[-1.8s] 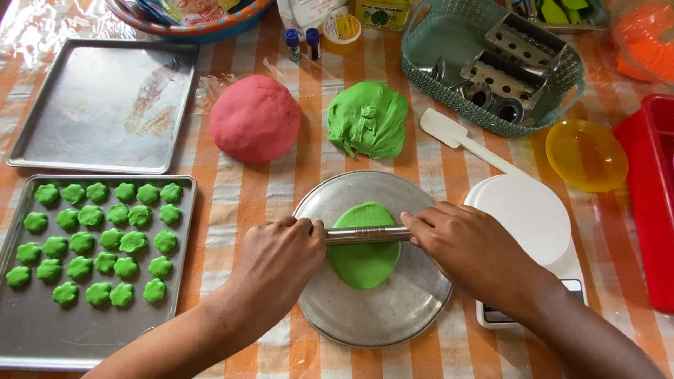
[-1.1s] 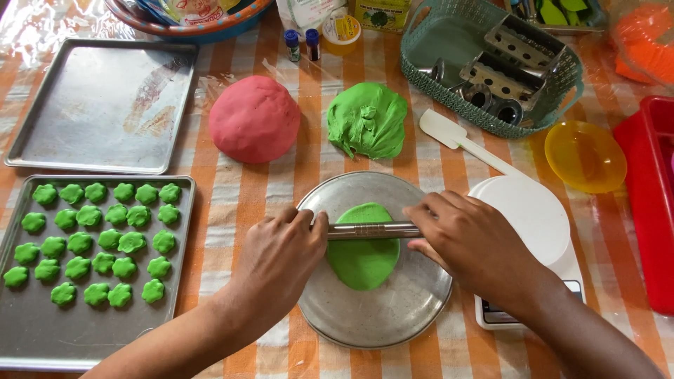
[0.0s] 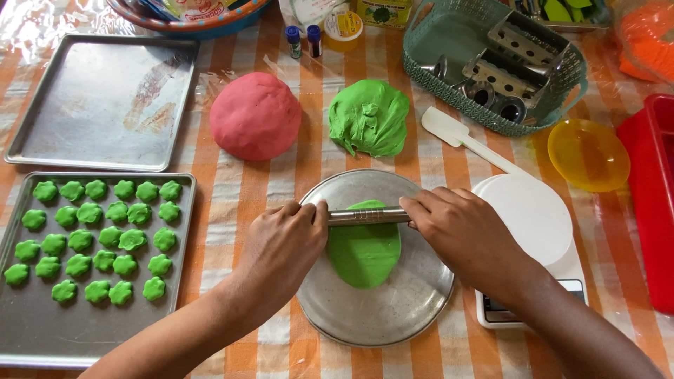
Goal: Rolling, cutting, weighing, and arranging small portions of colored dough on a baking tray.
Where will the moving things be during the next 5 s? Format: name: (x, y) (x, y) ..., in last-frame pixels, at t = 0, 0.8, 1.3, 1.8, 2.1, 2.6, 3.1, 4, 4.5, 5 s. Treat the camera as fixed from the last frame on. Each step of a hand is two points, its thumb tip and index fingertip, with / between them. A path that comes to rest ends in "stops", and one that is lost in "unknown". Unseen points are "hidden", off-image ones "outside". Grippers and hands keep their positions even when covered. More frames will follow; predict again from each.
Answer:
steel rolling pin: (369, 216) (368, 217) (366, 207) (365, 211) (367, 220) (369, 226) (369, 229) (371, 240) (371, 248) (372, 256)
left hand: (294, 243)/(317, 211) (292, 235)/(316, 215) (292, 233)/(321, 192) (289, 235)/(313, 205) (289, 239)/(313, 221) (291, 246)/(317, 222) (295, 239)/(313, 243) (300, 247)/(315, 229) (291, 252)/(310, 244) (301, 262)/(310, 258)
right hand: (410, 223)/(413, 213) (419, 223)/(420, 215) (412, 222)/(405, 195) (430, 224)/(403, 202) (435, 224)/(408, 210) (416, 230)/(413, 221) (413, 235)/(401, 222) (417, 253)/(400, 217) (408, 261)/(403, 229) (407, 272)/(418, 253)

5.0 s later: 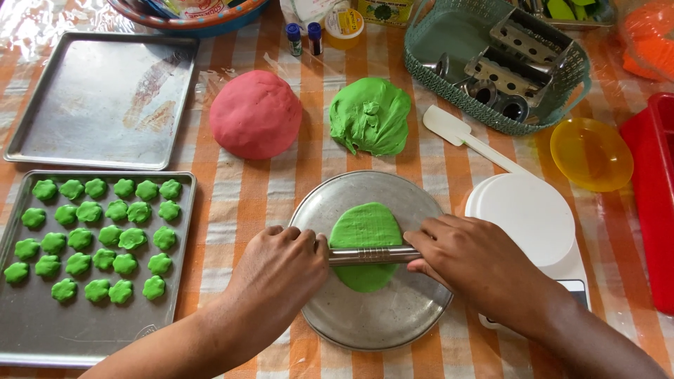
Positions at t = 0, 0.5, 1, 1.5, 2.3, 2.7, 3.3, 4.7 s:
steel rolling pin: (373, 255) (373, 262) (374, 270) (374, 277) (373, 261) (371, 261) (373, 265) (375, 247)
left hand: (302, 261)/(310, 257) (301, 267)/(311, 260) (308, 266)/(321, 267) (310, 272)/(320, 269) (321, 270)/(315, 257) (299, 262)/(307, 270) (300, 265)/(307, 273) (296, 255)/(316, 238)
right hand: (408, 271)/(419, 252) (415, 280)/(424, 260) (420, 281)/(417, 265) (414, 290)/(416, 271) (421, 279)/(414, 255) (418, 270)/(427, 268) (419, 277)/(427, 270) (416, 261)/(412, 236)

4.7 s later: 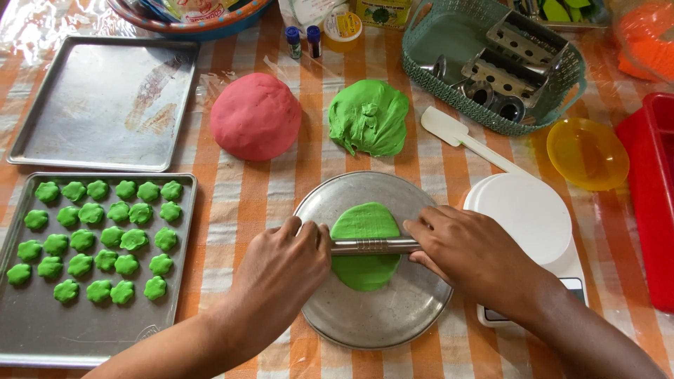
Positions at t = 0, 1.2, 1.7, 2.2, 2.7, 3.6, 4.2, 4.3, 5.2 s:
steel rolling pin: (374, 246) (370, 235) (370, 228) (369, 223) (367, 215) (364, 203) (363, 194) (364, 197) (365, 219)
left hand: (295, 255)/(315, 238) (299, 242)/(313, 241) (297, 238)/(312, 235) (294, 240)/(323, 200) (290, 242)/(314, 218) (293, 228)/(319, 196) (291, 223)/(323, 182) (292, 227)/(325, 188) (304, 234)/(321, 217)
right hand: (415, 261)/(410, 236) (414, 257)/(410, 226) (410, 251)/(400, 213) (414, 235)/(403, 211) (419, 223)/(414, 216) (424, 215)/(394, 183) (429, 207)/(391, 177) (431, 210)/(393, 180) (416, 226)/(403, 216)

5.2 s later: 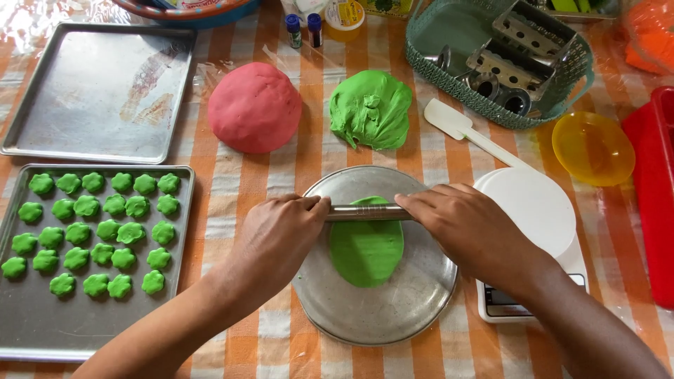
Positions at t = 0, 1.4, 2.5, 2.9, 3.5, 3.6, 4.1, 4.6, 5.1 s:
steel rolling pin: (366, 213) (368, 224) (363, 195) (364, 189) (367, 216) (368, 221) (371, 228) (372, 237) (373, 246)
left hand: (304, 228)/(321, 210) (304, 236)/(340, 211) (288, 222)/(318, 197) (285, 214)/(318, 188) (296, 228)/(308, 231) (297, 229)/(315, 228) (294, 236)/(306, 239) (294, 247)/(304, 246) (292, 254)/(303, 255)
right hand: (419, 221)/(406, 210) (408, 233)/(403, 222) (408, 201)/(398, 190) (411, 197)/(401, 186) (422, 224)/(397, 197) (416, 228)/(401, 209) (408, 236)/(407, 219) (419, 246)/(412, 232) (417, 256)/(421, 246)

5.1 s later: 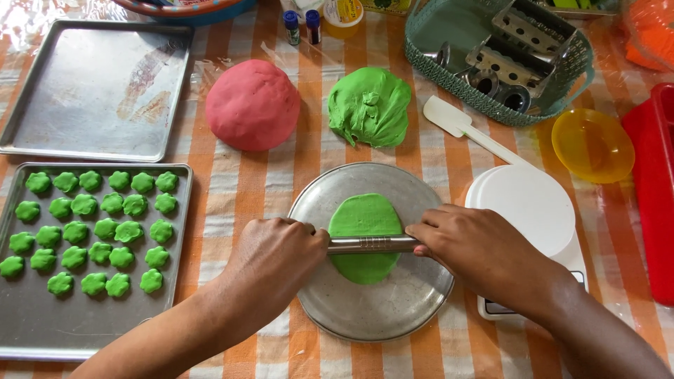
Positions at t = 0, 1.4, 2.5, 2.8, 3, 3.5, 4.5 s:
steel rolling pin: (372, 244) (373, 264) (375, 261) (374, 259) (374, 252) (375, 247) (370, 232)
left hand: (292, 253)/(302, 254) (298, 270)/(307, 274) (297, 265)/(304, 273) (295, 262)/(303, 270) (294, 260)/(303, 271) (301, 252)/(312, 254) (306, 240)/(315, 213)
right hand: (417, 254)/(420, 244) (440, 270)/(410, 246) (426, 272)/(428, 262) (420, 276)/(428, 253) (418, 263)/(428, 252) (419, 260)/(428, 249) (423, 240)/(424, 237)

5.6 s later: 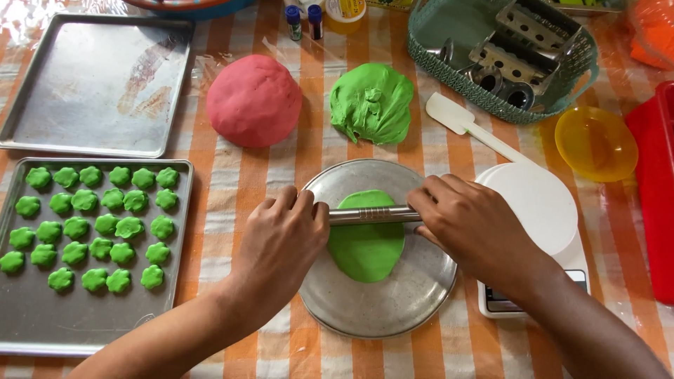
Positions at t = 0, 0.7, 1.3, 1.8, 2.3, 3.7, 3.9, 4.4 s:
steel rolling pin: (373, 215) (369, 208) (368, 194) (366, 186) (369, 196) (372, 229) (371, 228) (370, 237)
left hand: (296, 222)/(309, 227) (287, 230)/(310, 204) (286, 221)/(306, 202) (285, 218)/(314, 181) (294, 217)/(322, 192) (291, 236)/(315, 219) (280, 243)/(302, 234) (282, 252)/(305, 244)
right hand: (424, 235)/(422, 209) (423, 216)/(424, 204) (420, 204)/(416, 191) (423, 198)/(412, 191) (412, 206)/(411, 193) (420, 239)/(423, 224) (443, 233)/(407, 210) (438, 246)/(404, 218)

